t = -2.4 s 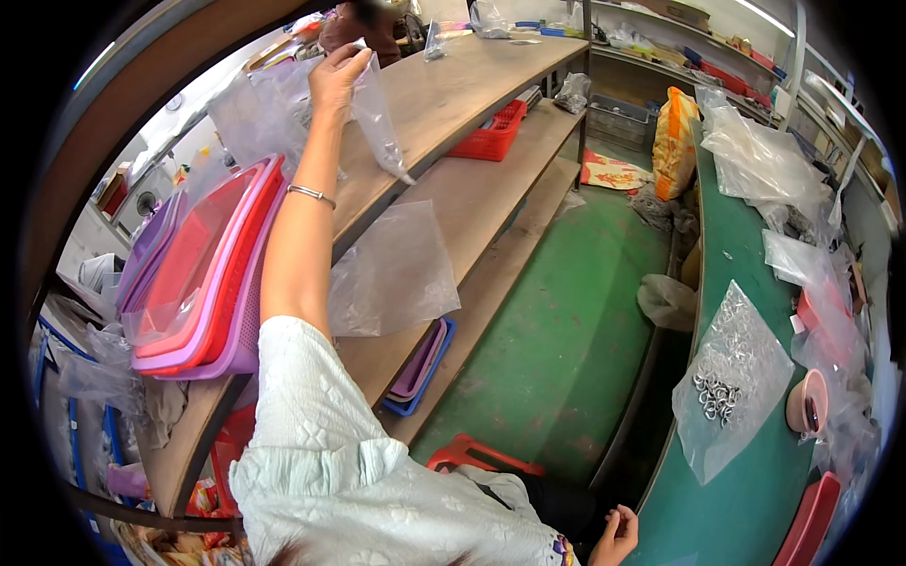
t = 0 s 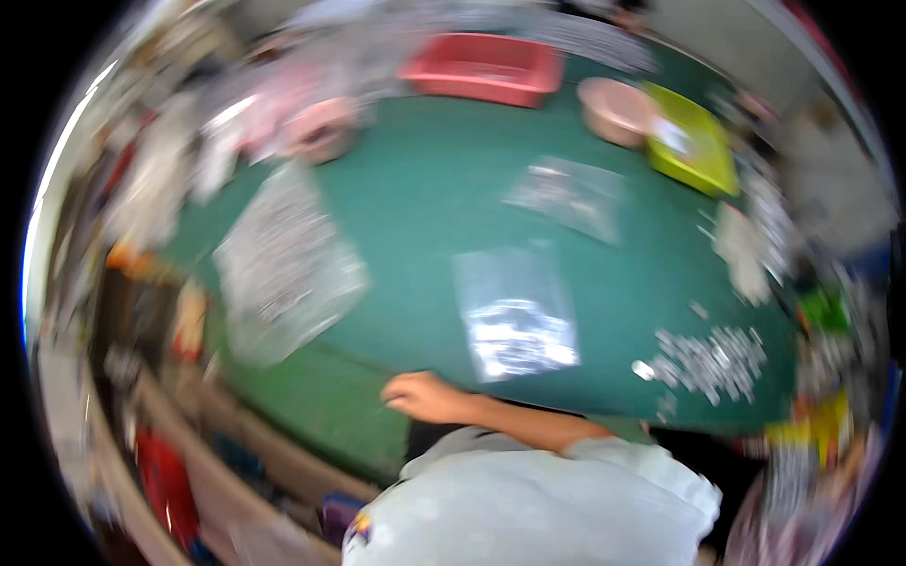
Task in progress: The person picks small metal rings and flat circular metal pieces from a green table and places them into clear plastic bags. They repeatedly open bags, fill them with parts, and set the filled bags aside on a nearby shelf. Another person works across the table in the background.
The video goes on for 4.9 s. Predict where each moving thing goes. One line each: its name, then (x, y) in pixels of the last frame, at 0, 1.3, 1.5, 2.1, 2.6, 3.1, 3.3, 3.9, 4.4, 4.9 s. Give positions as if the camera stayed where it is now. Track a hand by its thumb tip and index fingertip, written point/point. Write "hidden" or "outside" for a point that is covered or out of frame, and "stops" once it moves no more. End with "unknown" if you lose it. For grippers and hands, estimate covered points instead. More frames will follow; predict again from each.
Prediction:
right hand: (393, 402)/(390, 396) (408, 381)/(403, 377) (411, 381)/(405, 377) (318, 359)/(318, 357) (259, 359)/(264, 357) (315, 355)/(318, 353) (258, 405)/(260, 401) (236, 462)/(236, 459) (250, 433)/(252, 432) (265, 421)/(266, 417)

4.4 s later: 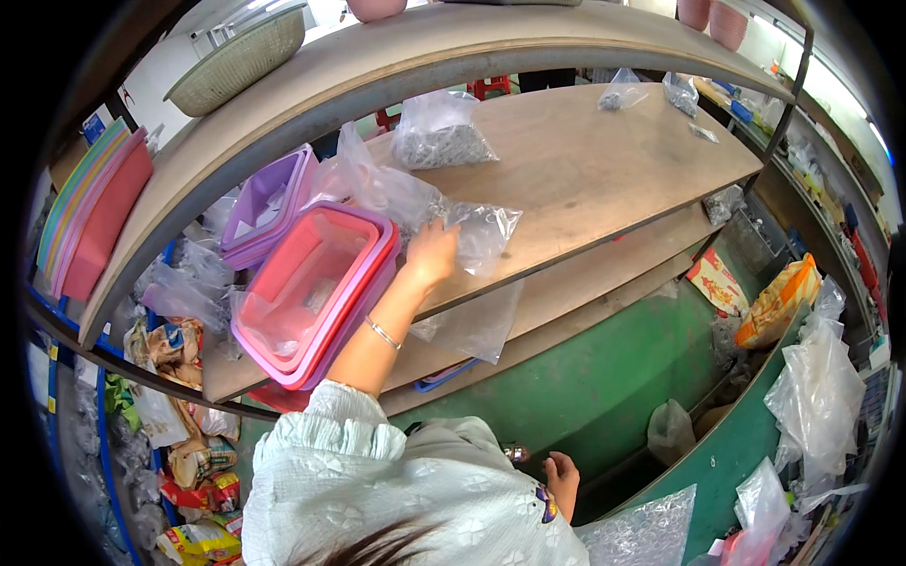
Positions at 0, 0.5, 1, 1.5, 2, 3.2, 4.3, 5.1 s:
small clear bag of metal parts: (478, 235) (458, 188) hidden hidden hidden hidden hidden hidden
left hand: (447, 258)/(453, 232) (438, 142)/(431, 144) (608, 349)/(625, 356) outside outside outside outside outside
right hand: (548, 461)/(549, 456) (542, 482)/(547, 476) (524, 536)/(530, 533) outside outside outside outside outside

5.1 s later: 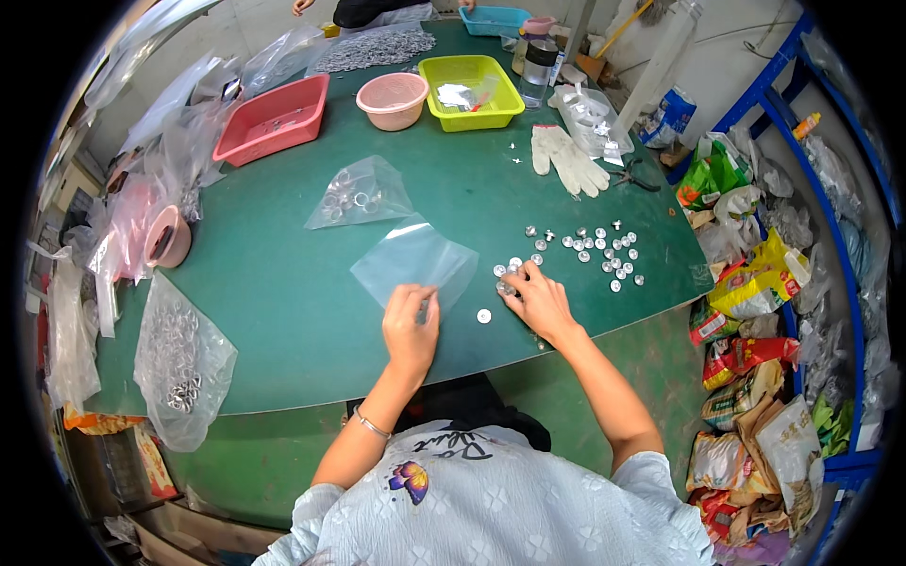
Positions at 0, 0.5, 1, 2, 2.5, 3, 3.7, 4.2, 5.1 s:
clear zip bag for metal discs: (413, 266) (423, 257) (433, 242) (449, 260) (447, 269) (434, 282) (420, 276) (429, 283) (429, 283)
handful of flat metal discs: (510, 277) (541, 259) (480, 290) (421, 246) stops
handful of flat metal discs: hidden (531, 304) (531, 304) (531, 304) (531, 299) (525, 281) (517, 283) (524, 301) (531, 375)
left hand: (432, 297)/(431, 289) (446, 282)/(445, 275) (462, 275)/(463, 265) (479, 309)/(488, 290) (474, 323)/(478, 310) (488, 375)/(504, 359) (460, 322)/(466, 303) (522, 366)/(540, 368) (535, 358)/(553, 360)
right hand: (505, 295)/(507, 281) (536, 239)/(527, 237) (480, 261)/(466, 271) (518, 284)/(514, 249) (522, 327)/(520, 280) (516, 302)/(514, 260) (519, 291)/(514, 274) (522, 304)/(516, 293) (534, 398)/(525, 384)

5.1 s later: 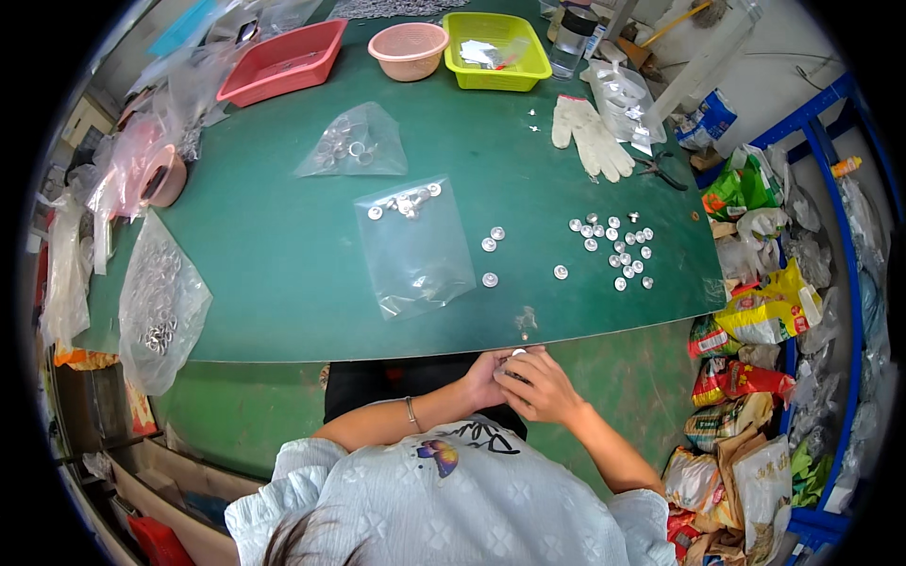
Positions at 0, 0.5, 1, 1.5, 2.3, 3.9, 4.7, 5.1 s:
clear zip bag for metal discs: (415, 246) (413, 247) (403, 235) (401, 236) (401, 236) (401, 236) (401, 236) (408, 217)
handful of flat metal discs: (511, 364) (440, 352) (403, 236) (407, 207) (407, 207) (407, 207) hidden hidden
handful of flat metal discs: (493, 246) (493, 246) (493, 246) (497, 257) (589, 277) (579, 366) (410, 346) (396, 229)
left hand: (519, 346)/(537, 352) (443, 324)/(452, 329) (368, 228)/(382, 216) (434, 345)/(440, 324) (562, 340)/(581, 345) (590, 342)/(599, 345) (410, 318)/(421, 316) (373, 215)/(385, 195)
right hand: (508, 390)/(501, 375) (463, 270)/(467, 260) (486, 282)/(495, 262) (483, 272)/(487, 239) (563, 284)/(576, 274) (616, 286)/(627, 278) (468, 319)/(481, 273) (434, 267)/(430, 253)

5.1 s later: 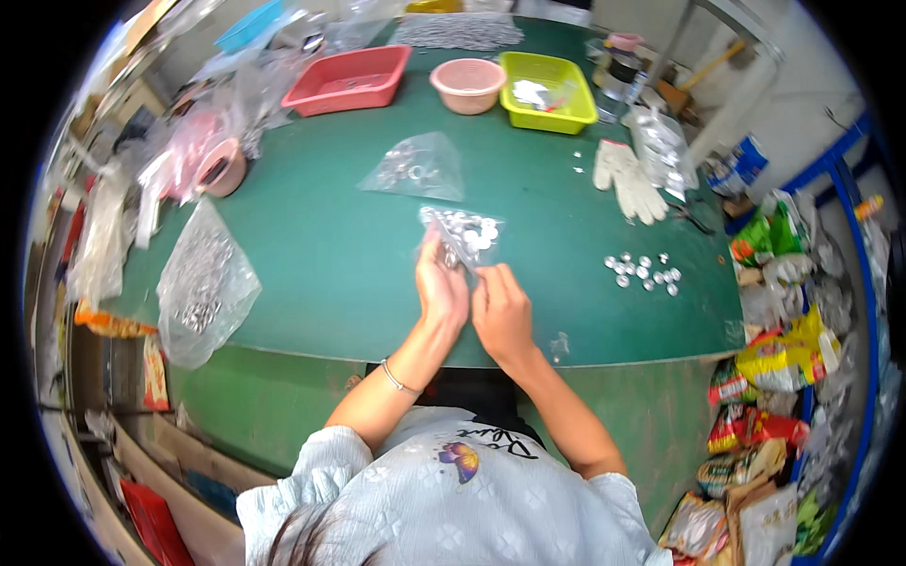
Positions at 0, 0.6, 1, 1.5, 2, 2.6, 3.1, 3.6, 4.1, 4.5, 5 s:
clear zip bag for metal discs: (463, 241) (452, 256) (452, 256) (452, 256) (452, 256) (455, 244) (460, 242) (476, 206) (602, 171) (650, 160) (618, 166)
small clear bag of metal rings: (416, 167) (416, 167) (416, 167) (416, 167) (416, 167) (416, 167) (416, 167) (416, 167) (440, 151) (635, 124) (608, 149)
handful of flat metal discs: (644, 272) (623, 268) (619, 287) (629, 285) (555, 312) (434, 315) (453, 253) hidden hidden hidden hidden
left hand: (433, 235)/(443, 218) (590, 290)/(600, 250) (597, 288)/(614, 271) (585, 301)/(598, 303) (554, 286)/(563, 294) (423, 296)/(440, 284) (454, 270)/(448, 244) (448, 184)/(442, 176) (447, 115)/(445, 115) (605, 100)/(607, 104) (522, 180)/(506, 156)
right hand: (483, 288)/(481, 275) (614, 289)/(633, 243) (610, 293)/(621, 276) (621, 283)/(628, 272) (546, 307)/(553, 292) (466, 291)/(479, 270) (484, 282)/(488, 275) (506, 217)/(509, 224) (627, 157)/(619, 166) (645, 160)/(641, 166) (531, 169)/(536, 149)

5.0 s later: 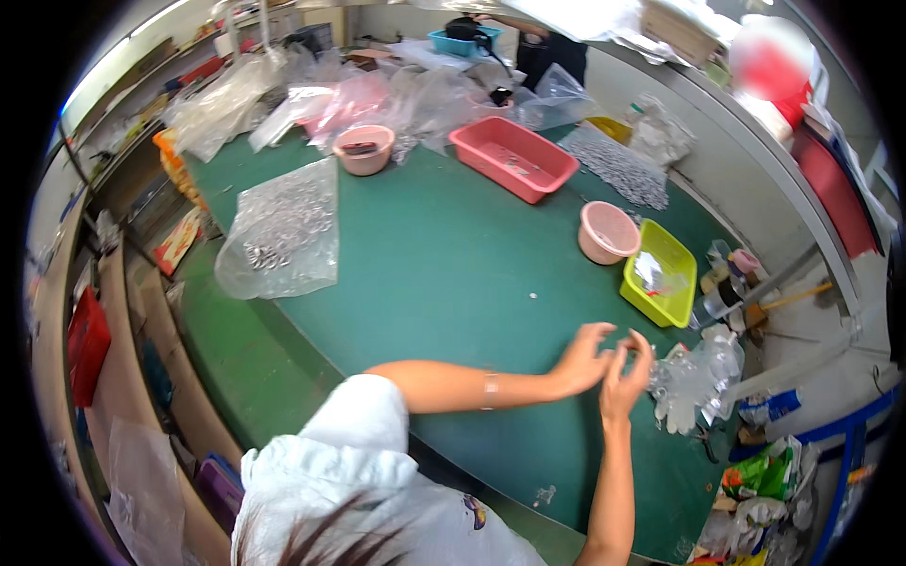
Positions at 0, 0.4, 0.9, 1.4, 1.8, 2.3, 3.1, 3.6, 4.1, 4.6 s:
clear zip bag for metal discs: (687, 382) (687, 382) (687, 382) (687, 382) (687, 382) (687, 382) (687, 382) (673, 373) (671, 366) (662, 362)
small clear bag of metal rings: (685, 368) (685, 368) (685, 368) (685, 368) (685, 368) (685, 368) (685, 368) (657, 365) (660, 349) hidden
large clear bag of metal rings: (282, 232) (282, 232) (274, 210) (256, 117) (274, 133) (282, 132) stops
white work glove: (677, 409) (677, 409) (677, 409) (677, 409) (677, 409) (677, 409) (690, 386) (705, 391) (753, 408) (536, 272)
left hand: (604, 351)/(604, 323) (265, 295)/(228, 287) (233, 212)/(240, 233) (230, 77)/(235, 92) (238, 160)/(240, 178) (305, 289)/(306, 276) (515, 447)/(507, 417) (676, 396)/(677, 369) (664, 379)/(671, 341) (406, 467)/(395, 440)
right hand: (618, 349)/(632, 335) (550, 302)/(556, 299) (334, 266)/(347, 245) (302, 90)/(296, 89) (318, 144)/(323, 140) (686, 415)/(688, 413) (703, 393)/(703, 402) (720, 396)/(720, 405) (782, 412)/(782, 397) (546, 282)/(549, 262)

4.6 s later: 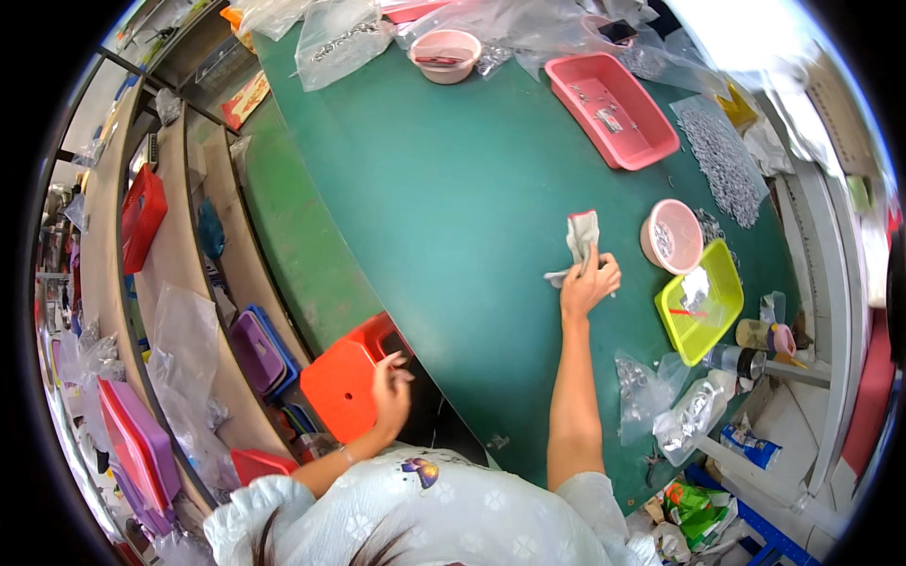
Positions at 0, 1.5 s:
white work glove: (580, 246) (388, 241)
left hand: (404, 380)/(402, 357) (364, 396)/(368, 395)
right hand: (584, 262)/(595, 245) (392, 271)/(394, 260)

